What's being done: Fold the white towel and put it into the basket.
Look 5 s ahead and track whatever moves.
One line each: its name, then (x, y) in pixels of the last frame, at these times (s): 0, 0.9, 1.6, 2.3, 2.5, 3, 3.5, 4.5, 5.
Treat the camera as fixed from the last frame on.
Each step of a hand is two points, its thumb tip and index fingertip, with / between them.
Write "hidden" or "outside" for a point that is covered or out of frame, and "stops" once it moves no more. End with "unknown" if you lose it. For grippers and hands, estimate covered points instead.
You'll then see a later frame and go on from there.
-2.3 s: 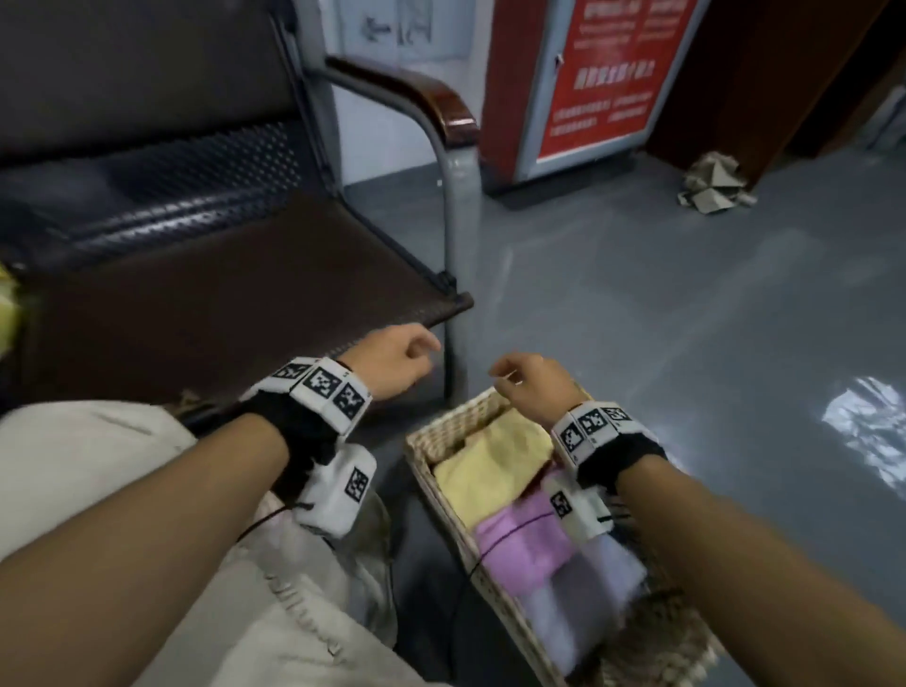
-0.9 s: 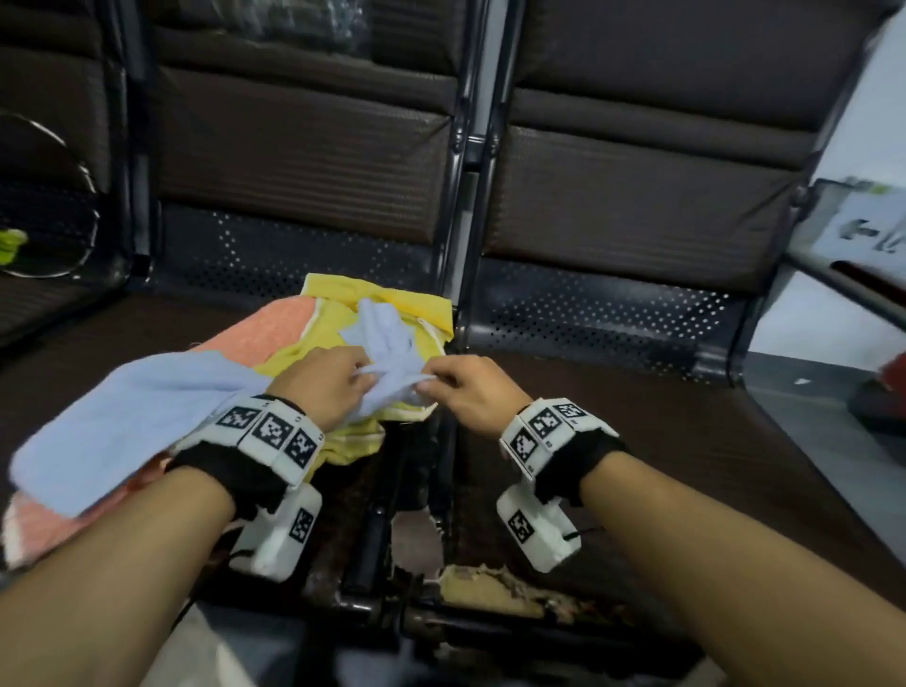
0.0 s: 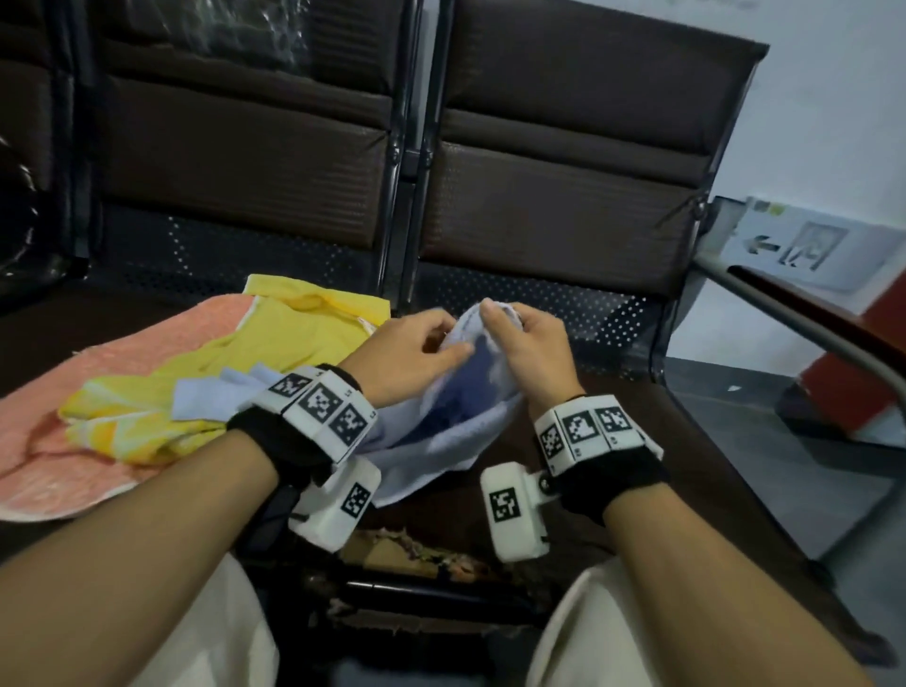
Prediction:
white towel: (432, 414) (454, 401) (462, 402) (443, 430) (449, 425) (437, 409) (465, 391) (462, 409) (461, 415)
left hand: (469, 344)/(458, 350) (466, 303)/(465, 323) (411, 361)/(408, 375) (441, 344)/(446, 339) (429, 326)/(436, 335) (455, 287)/(465, 288) (436, 329)/(452, 314) (429, 313)/(434, 323) (446, 308)/(453, 331)
right hand: (482, 304)/(476, 328) (487, 299)/(471, 339) (530, 296)/(508, 319) (483, 475)/(503, 471) (493, 410)/(499, 417) (455, 334)/(446, 337) (532, 301)/(514, 302) (525, 321)/(535, 296) (484, 358)/(477, 352)

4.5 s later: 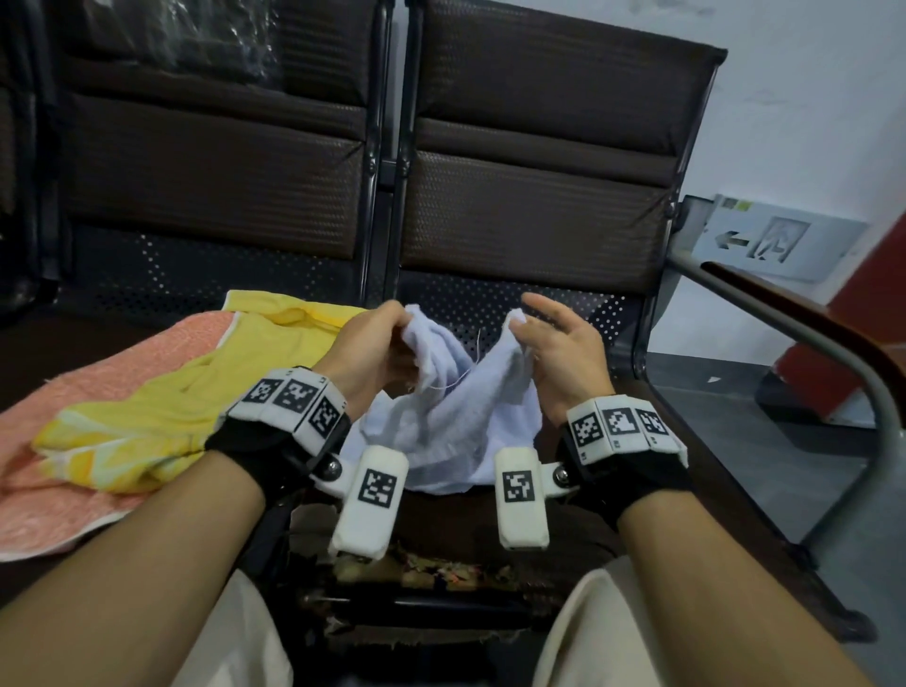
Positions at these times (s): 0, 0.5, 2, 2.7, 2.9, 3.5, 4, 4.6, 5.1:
white towel: (450, 418) (450, 423) (445, 424) (452, 430) (454, 430) (417, 420) (433, 418) (430, 431) (471, 346)
left hand: (413, 323)/(419, 334) (429, 318)/(438, 340) (423, 345)/(433, 352) (458, 351)/(465, 340) (443, 342)/(461, 339) (338, 311)/(360, 305) (312, 312)/(337, 302) (320, 315)/(341, 300) (290, 198)/(327, 170)
right hand: (508, 327)/(517, 302) (470, 365)/(463, 360) (450, 364)/(448, 359) (466, 347)/(466, 358) (462, 352)/(467, 368) (510, 463)/(543, 460) (553, 440)/(569, 395) (575, 469)/(581, 454) (654, 255)/(655, 271)

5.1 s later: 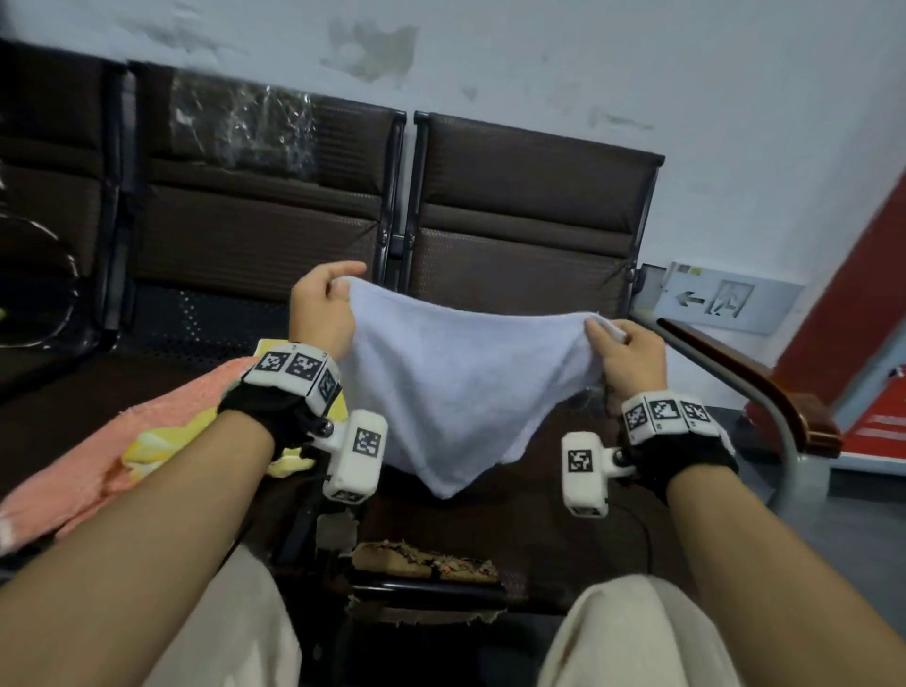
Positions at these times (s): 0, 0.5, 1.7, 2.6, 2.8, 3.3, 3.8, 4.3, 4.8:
white towel: (460, 382) (468, 421) (445, 456) (440, 414) (461, 364) (488, 477) (472, 492) (457, 477) (468, 479)
left hand: (338, 280)/(363, 263) (348, 289)/(365, 274) (450, 394)/(461, 381) (438, 312)/(442, 291) (450, 256)/(440, 250) (451, 418)/(461, 415) (422, 437)/(441, 436) (433, 464)/(438, 450) (418, 498)/(409, 502)
right hand: (589, 318)/(592, 330) (588, 333)/(582, 339) (453, 400)/(464, 387) (502, 325)/(504, 324) (528, 268)/(522, 270) (532, 467)/(535, 456) (510, 461)/(508, 453) (487, 533)/(487, 506) (503, 484)/(497, 481)

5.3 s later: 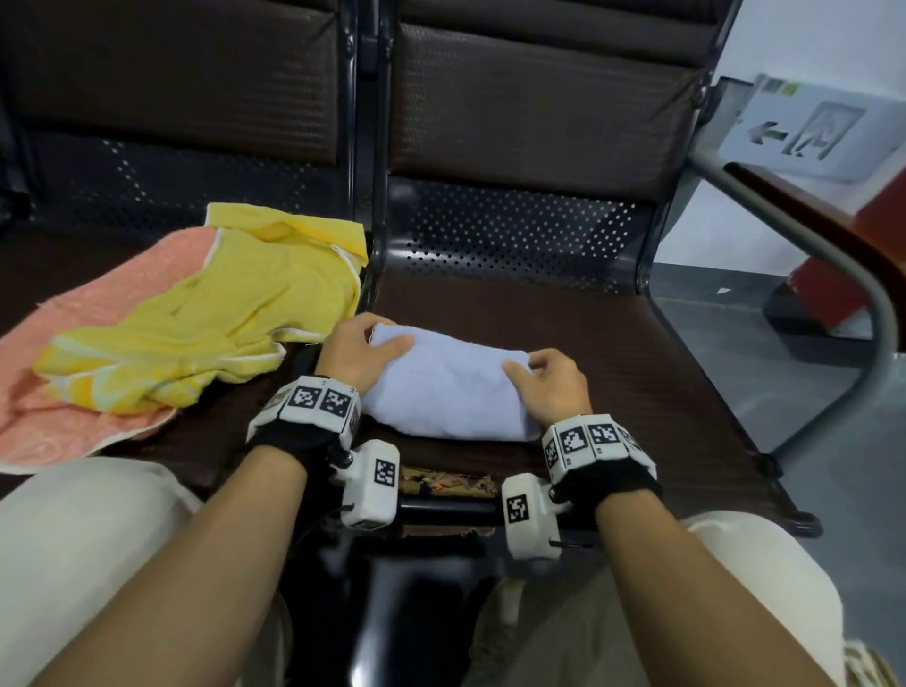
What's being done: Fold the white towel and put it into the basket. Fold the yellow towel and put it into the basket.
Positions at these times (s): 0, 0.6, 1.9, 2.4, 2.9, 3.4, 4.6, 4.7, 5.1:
white towel: (450, 385) (459, 374) outside outside outside hidden hidden hidden hidden
yellow towel with white trim: (219, 314) (219, 314) (219, 314) (219, 314) (219, 314) (219, 314) (318, 269) (348, 279) (434, 373)
left hand: (408, 335)/(397, 330) (448, 334)/(410, 281) outside outside (884, 670)/(905, 680) (459, 255)/(474, 246) (295, 220)/(303, 226) (317, 187)/(326, 188) (439, 282)/(423, 253)
right hand: (510, 360)/(524, 366) (486, 319)/(518, 310) outside outside outside/(901, 676) (528, 256)/(526, 261) (392, 168)/(388, 176) (433, 134)/(432, 139) (469, 278)/(481, 262)

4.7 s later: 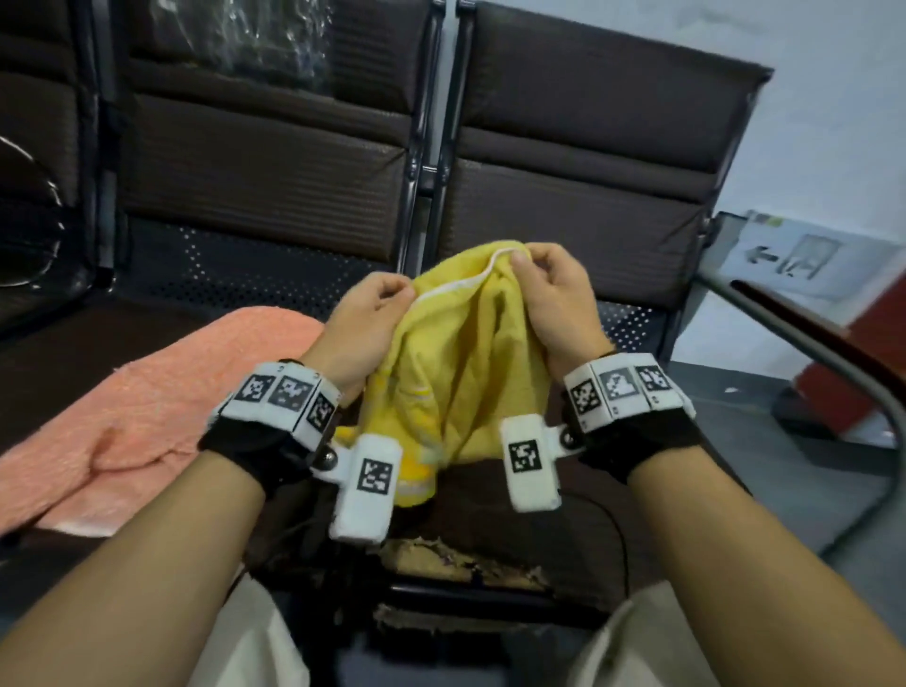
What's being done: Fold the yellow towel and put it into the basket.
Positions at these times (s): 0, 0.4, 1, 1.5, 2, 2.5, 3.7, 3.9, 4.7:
yellow towel with white trim: (453, 368) (506, 463) (490, 464) (510, 446) (536, 447) (560, 469) (529, 490) (535, 488) (501, 507)
left hand: (413, 288)/(423, 290) (498, 371)/(481, 344) (449, 388)/(444, 389) (473, 355)/(456, 348) (510, 391)/(506, 367) (505, 296)/(496, 295) (496, 349)/(513, 353) (465, 331)/(479, 340) (384, 318)/(386, 345)
right hand: (514, 253)/(514, 257) (526, 369)/(535, 356) (537, 442)/(534, 450) (516, 409)/(526, 393) (557, 419)/(564, 416) (546, 331)/(543, 320) (508, 348)/(513, 360) (514, 360)/(542, 389) (632, 435)/(610, 431)

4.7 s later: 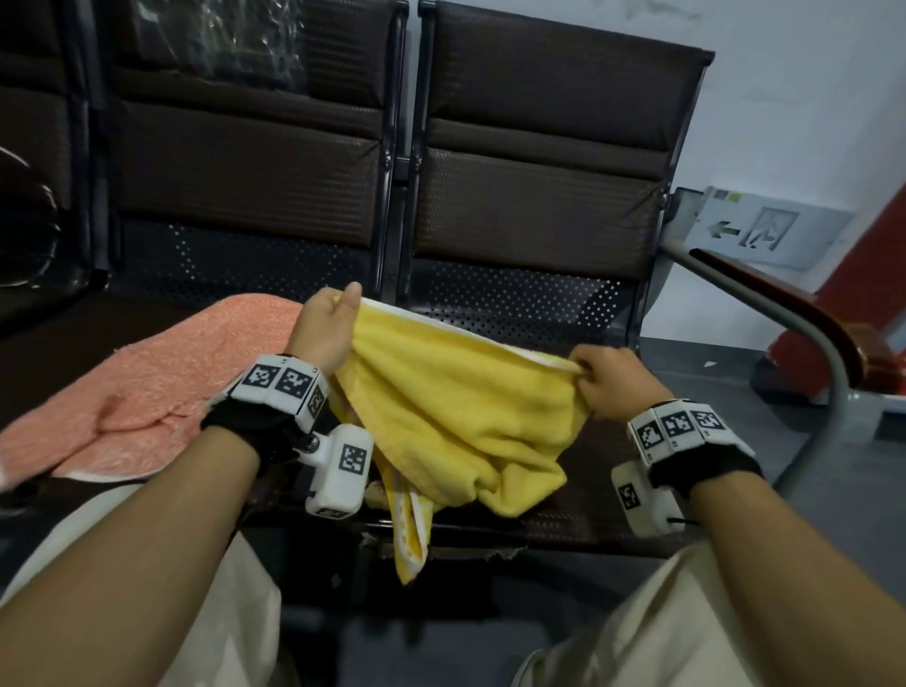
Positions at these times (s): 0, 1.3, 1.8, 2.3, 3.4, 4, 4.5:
yellow towel with white trim: (453, 418) (456, 409) (443, 411) (443, 403) (519, 335) (521, 345) (483, 427)
left hand: (354, 278)/(359, 305) (319, 278)/(333, 304) (320, 278)/(328, 307) (313, 277)/(326, 305) (377, 153)/(366, 178) (373, 122)/(368, 146) (418, 255)/(421, 252)
right hand: (586, 378)/(567, 377) (584, 355)/(574, 354) (573, 387)/(568, 395) (575, 349)/(575, 344) (706, 198)/(702, 213) (722, 188)/(715, 202) (586, 314)/(574, 309)

